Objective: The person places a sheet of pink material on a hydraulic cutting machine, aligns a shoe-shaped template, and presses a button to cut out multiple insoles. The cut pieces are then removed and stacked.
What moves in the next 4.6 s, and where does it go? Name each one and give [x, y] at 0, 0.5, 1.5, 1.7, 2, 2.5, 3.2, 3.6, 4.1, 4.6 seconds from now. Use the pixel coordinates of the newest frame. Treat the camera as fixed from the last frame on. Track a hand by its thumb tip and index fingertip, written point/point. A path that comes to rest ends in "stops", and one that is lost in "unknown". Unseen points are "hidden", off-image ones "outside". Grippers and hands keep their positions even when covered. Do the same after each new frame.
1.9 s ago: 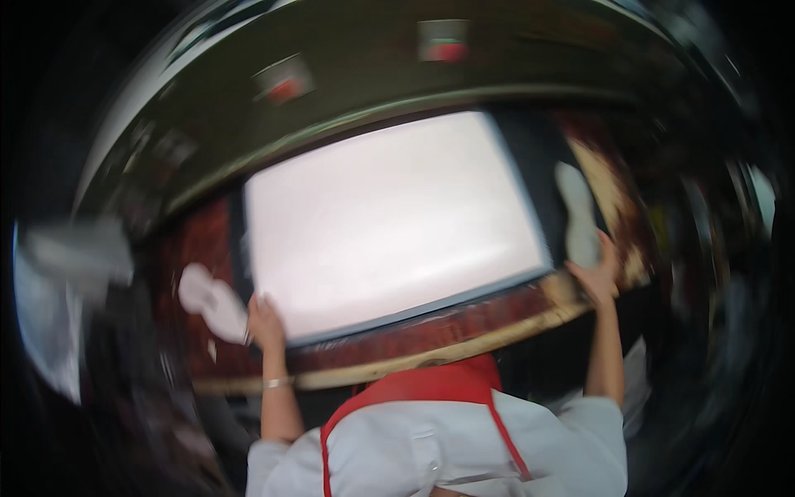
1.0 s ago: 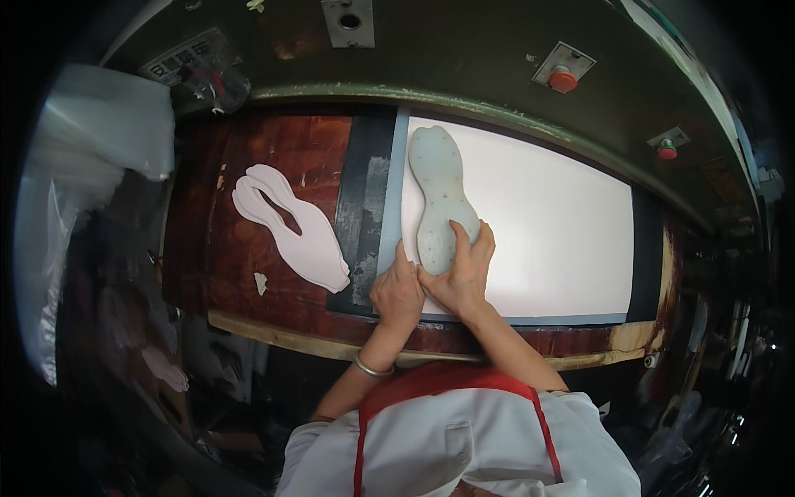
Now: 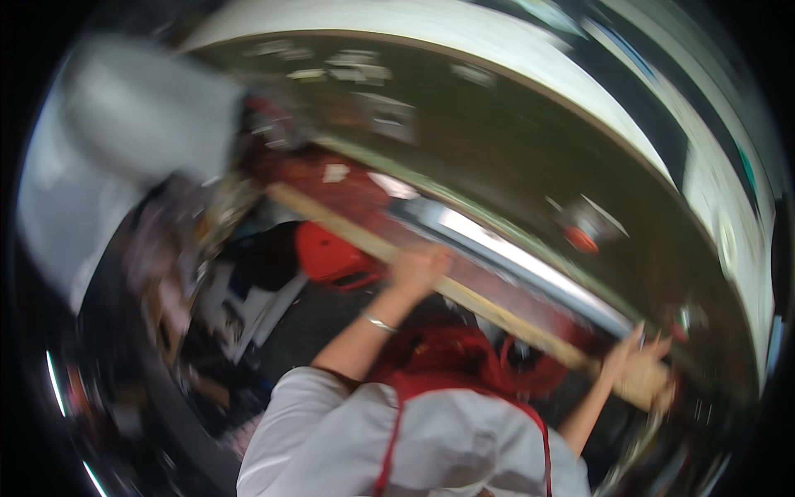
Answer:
grey shoe-shaped cutting die: [470, 252] [470, 252] [551, 211] [551, 213] [551, 213] [551, 213] [578, 172] [589, 228] [603, 240] [648, 179]
red-brown wooden sliding table: [472, 276] [463, 185] [472, 321] [477, 321] [505, 268] [514, 223] [489, 256] [479, 339] [476, 343] [532, 255]
left hand: [450, 254]/[446, 254] [493, 209]/[483, 211] [439, 292]/[428, 297] [445, 272]/[434, 278] [478, 196]/[468, 205] [491, 172]/[488, 173] [462, 264]/[455, 265] [431, 315]/[423, 321] [428, 310]/[420, 315] [476, 179]/[466, 191]
right hand: [638, 323]/[665, 331] [617, 267]/[624, 265] [529, 275]/[582, 232] [599, 247]/[650, 224] [734, 201]/[757, 233] [658, 248]/[675, 248] [559, 236]/[594, 193] [581, 308]/[621, 256] [587, 293]/[642, 257] [720, 170]/[759, 205]

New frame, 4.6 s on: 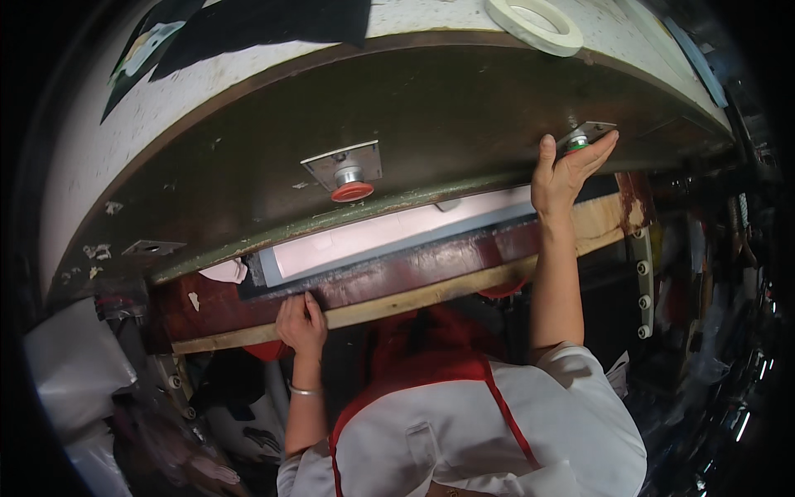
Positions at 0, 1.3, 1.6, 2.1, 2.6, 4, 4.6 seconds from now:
grey shoe-shaped cutting die: [447, 205] [451, 289] [508, 277] [508, 249] hidden [508, 226] [520, 229]
pink material sheet: [404, 227] [404, 227] [404, 227] [404, 227] [404, 227] [391, 232] [398, 269]
red-brown wooden sliding table: [416, 267] [443, 389] [444, 395] [443, 363] [422, 262] [435, 375] [435, 375]
left hand: [309, 297]/[309, 308] [359, 415]/[357, 422] [362, 420]/[359, 425] [341, 392]/[341, 400] [290, 303]/[290, 310] [289, 358]/[280, 352] [283, 373]/[263, 360]
right hand: [536, 133]/[611, 131] [468, 346]/[491, 300] [512, 334]/[544, 291] [528, 238]/[584, 197] [515, 167]/[582, 150] [518, 294]/[550, 265] [516, 284]/[561, 262]

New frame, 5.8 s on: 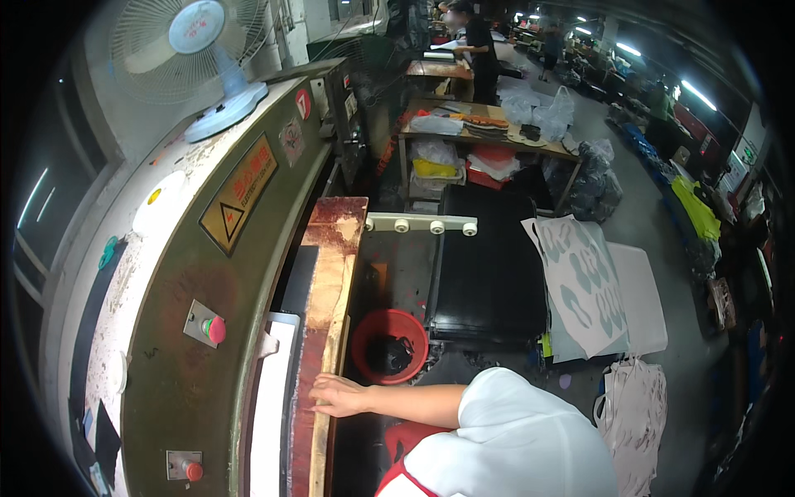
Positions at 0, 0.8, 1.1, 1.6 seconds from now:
grey shoe-shaped cutting die: [268, 344] [317, 357] [360, 309] [399, 299]
pink material sheet: [270, 416] [270, 416] [270, 416] [348, 417]
red-brown wooden sliding table: [307, 416] [425, 412] stops
left hand: outside outside outside [380, 443]/[364, 440]
right hand: [316, 407]/[317, 399] [360, 382]/[341, 348] [401, 335]/[391, 300] [432, 363]/[431, 344]

